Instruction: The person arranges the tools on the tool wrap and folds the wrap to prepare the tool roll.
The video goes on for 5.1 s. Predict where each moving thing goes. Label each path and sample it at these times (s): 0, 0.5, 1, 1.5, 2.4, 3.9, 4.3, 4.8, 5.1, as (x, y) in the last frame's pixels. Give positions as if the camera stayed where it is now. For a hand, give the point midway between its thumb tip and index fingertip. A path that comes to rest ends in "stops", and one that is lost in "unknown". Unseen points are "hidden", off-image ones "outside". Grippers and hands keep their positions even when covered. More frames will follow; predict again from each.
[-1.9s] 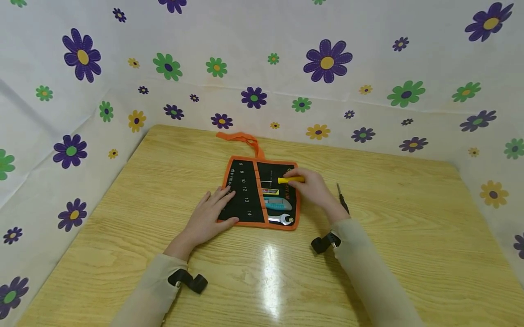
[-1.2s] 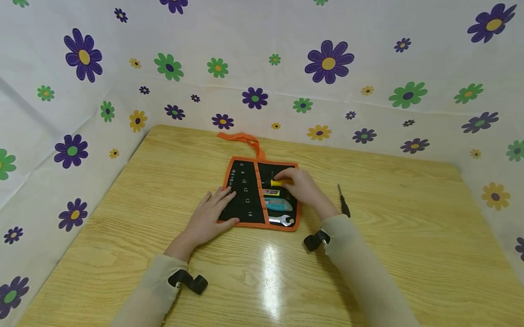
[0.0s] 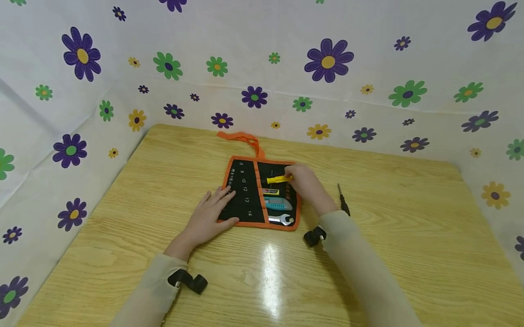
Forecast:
black-handled screwdriver: (342, 200) (342, 200) (342, 200) (342, 200) (342, 200) hidden (343, 200) (336, 191) (319, 182)
right hand: (287, 181) (286, 179) (279, 183) (276, 182) (272, 182) (320, 191) (338, 200) (337, 196) (319, 185)

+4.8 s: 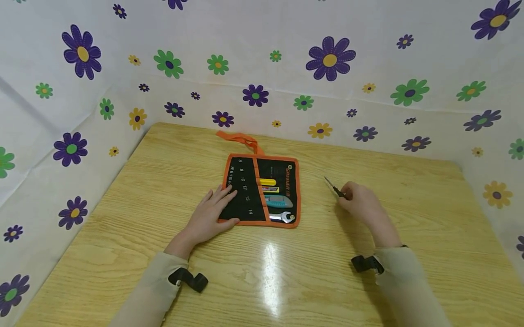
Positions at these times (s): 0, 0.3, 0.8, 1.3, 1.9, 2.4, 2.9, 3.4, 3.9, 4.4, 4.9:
black-handled screwdriver: (337, 191) (320, 181) (282, 175) (277, 175) (275, 176) (274, 174) (276, 174) (269, 176) stops
right hand: (339, 195) (320, 184) (286, 177) (280, 176) (275, 176) (274, 175) (281, 175) (273, 174) (270, 174) (270, 183) (270, 217)

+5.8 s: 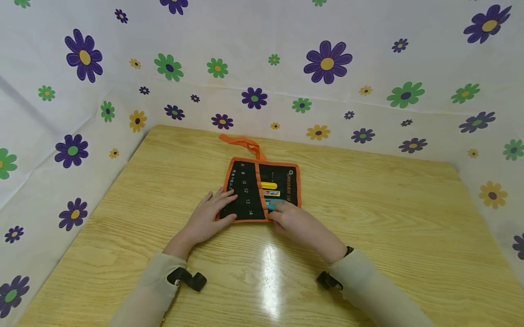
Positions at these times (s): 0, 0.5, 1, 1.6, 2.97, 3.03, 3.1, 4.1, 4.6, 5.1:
black tool wrap with orange trim: (261, 192) (262, 186) (262, 185) (262, 185) (265, 183) (265, 183) (266, 182) (266, 180) stops
left hand: (240, 204) (234, 196) (232, 199) (240, 204) (247, 188) (247, 187) (248, 186) (254, 185) (256, 181) (255, 179)
right hand: (272, 220) (277, 204) (276, 197) (273, 204) (279, 193) (279, 192) (278, 191) (279, 191) (280, 182) (282, 180)

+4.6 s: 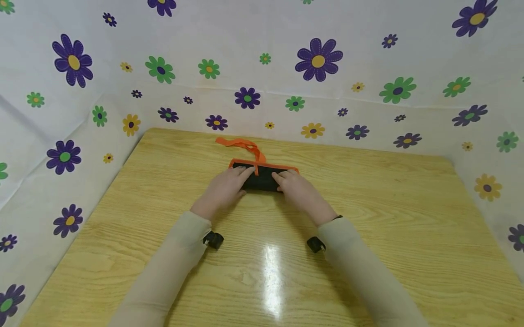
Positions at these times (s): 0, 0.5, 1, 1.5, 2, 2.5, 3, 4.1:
right hand: (276, 182) (277, 179) (281, 184) (284, 184) (284, 183) (285, 181) (286, 175) unknown

